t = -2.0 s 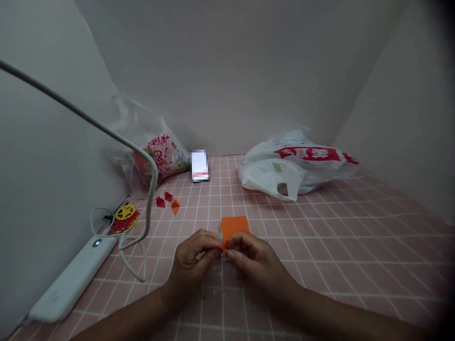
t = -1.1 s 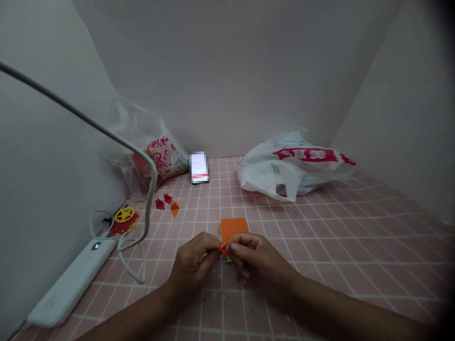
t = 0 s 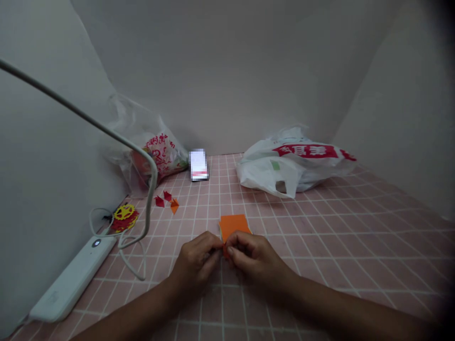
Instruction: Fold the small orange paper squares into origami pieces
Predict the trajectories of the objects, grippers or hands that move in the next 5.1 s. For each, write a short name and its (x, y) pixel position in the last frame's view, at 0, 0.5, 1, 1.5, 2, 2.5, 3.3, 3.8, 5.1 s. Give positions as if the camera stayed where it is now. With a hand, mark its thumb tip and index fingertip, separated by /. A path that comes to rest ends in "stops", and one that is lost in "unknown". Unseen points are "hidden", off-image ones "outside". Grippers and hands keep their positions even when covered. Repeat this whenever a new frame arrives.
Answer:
small folded orange paper: (225, 249) (225, 247) (224, 238) (223, 244) stops
left hand: (219, 249)/(224, 256) (219, 248)/(223, 254) (213, 243)/(219, 248) (215, 247)/(223, 251) (216, 248)/(222, 252) (215, 246)/(221, 251) (215, 247)/(221, 252) (215, 247)/(224, 249) (216, 245)/(221, 247)
right hand: (229, 253)/(230, 259) (231, 250)/(232, 256) (228, 239)/(234, 247) (228, 245)/(229, 252) (226, 250)/(226, 255) (230, 248)/(231, 254) (231, 249)/(231, 254) (227, 245)/(228, 250) (226, 246)/(230, 248)

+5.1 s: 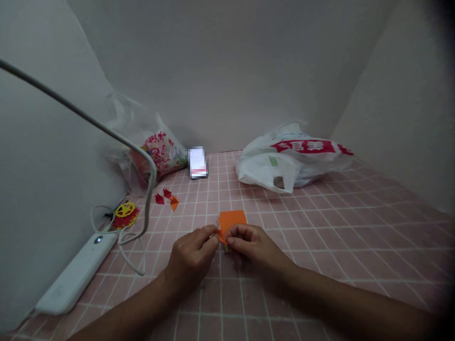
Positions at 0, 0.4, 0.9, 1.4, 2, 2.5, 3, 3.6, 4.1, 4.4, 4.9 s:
small folded orange paper: (222, 238) (225, 240) (226, 248) (229, 252) (228, 248) (219, 231) (216, 239) (216, 241) (219, 240) (218, 240) (223, 245)
left hand: (214, 239)/(219, 241) (218, 242)/(224, 243) (227, 252)/(224, 255) (230, 257)/(224, 259) (229, 254)/(223, 253) (216, 229)/(212, 231) (214, 231)/(213, 232) (217, 233)/(213, 234) (217, 234)/(216, 232) (219, 236)/(219, 233) (221, 238)/(220, 239)
right hand: (224, 240)/(228, 242) (228, 240)/(224, 236) (230, 240)/(222, 240) (231, 239)/(226, 249) (234, 238)/(230, 248) (234, 239)/(224, 241) (227, 258)/(209, 251) (228, 261)/(212, 258) (226, 262)/(213, 258) (226, 261)/(212, 261) (233, 229)/(233, 236)

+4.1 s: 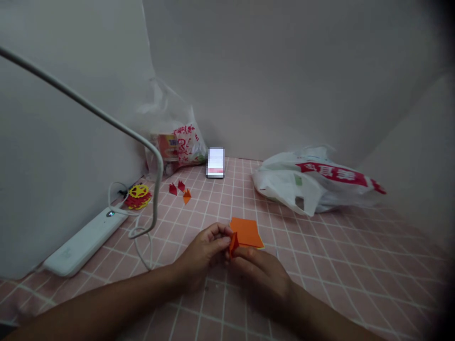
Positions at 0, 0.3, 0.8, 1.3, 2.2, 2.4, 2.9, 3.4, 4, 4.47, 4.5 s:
small folded orange paper: (233, 244) (233, 245) (238, 250) (237, 256) (236, 255) (235, 256) (234, 258) (235, 263) stops
left hand: (234, 238)/(230, 236) (236, 240)/(234, 238) (237, 243)/(234, 244) (238, 247)/(234, 245) (239, 245)/(234, 250) (238, 245)/(233, 250) (238, 249)/(233, 255) (240, 251)/(235, 258) (240, 249)/(233, 256) stops
right hand: (238, 268)/(224, 262) (238, 268)/(224, 264) (251, 237)/(249, 245) (238, 245)/(240, 245) (237, 246)/(242, 252) (237, 246)/(242, 252) (235, 250)/(242, 255) (236, 247)/(242, 260) (236, 250)/(241, 257) stops

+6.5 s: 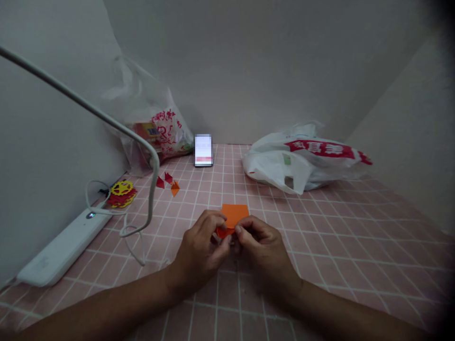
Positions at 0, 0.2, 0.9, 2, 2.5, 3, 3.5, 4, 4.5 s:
small folded orange paper: (225, 232) (226, 228) (225, 230) (223, 233) (225, 232) (225, 234) (226, 242) stops
left hand: (226, 236)/(229, 232) (224, 234)/(228, 224) (223, 233)/(226, 227) (223, 235)/(227, 229) (226, 228)/(223, 225) (222, 221)/(226, 233) (230, 236)/(233, 242) (227, 227)/(225, 246) (232, 233)/(226, 246)
right hand: (234, 227)/(236, 235) (235, 226)/(238, 235) (232, 226)/(234, 245) (230, 236)/(233, 247) (227, 234)/(234, 247) (231, 226)/(234, 235) (229, 233)/(230, 235) (232, 232)/(234, 239) (232, 232)/(235, 239)

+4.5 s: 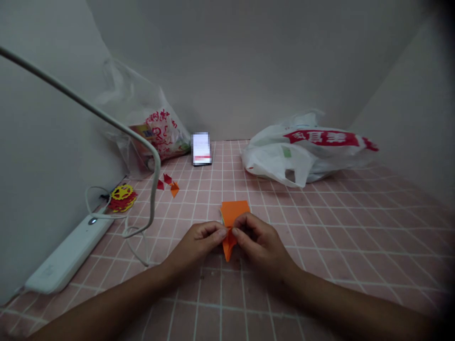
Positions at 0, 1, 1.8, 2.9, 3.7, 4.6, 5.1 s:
left hand: (232, 232)/(227, 245) (225, 228)/(227, 235) (224, 233)/(225, 239) (224, 232)/(222, 239) (226, 233)/(225, 239) (230, 234)/(225, 238) (230, 237)/(226, 241)
right hand: (232, 230)/(236, 237) (231, 224)/(235, 237) (224, 232)/(231, 237) (227, 228)/(232, 237) (222, 236)/(231, 237) (228, 231)/(231, 235) (229, 228)/(233, 237)

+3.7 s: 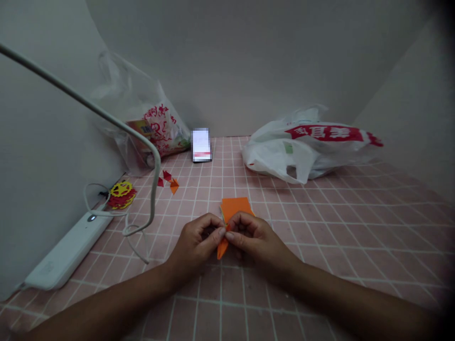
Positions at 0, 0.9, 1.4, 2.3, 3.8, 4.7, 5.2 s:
right hand: (222, 233)/(231, 234) (228, 228)/(231, 232) (229, 224)/(233, 234) (227, 227)/(233, 237) (224, 237)/(230, 239) (227, 235)/(232, 238) (226, 237)/(230, 243)

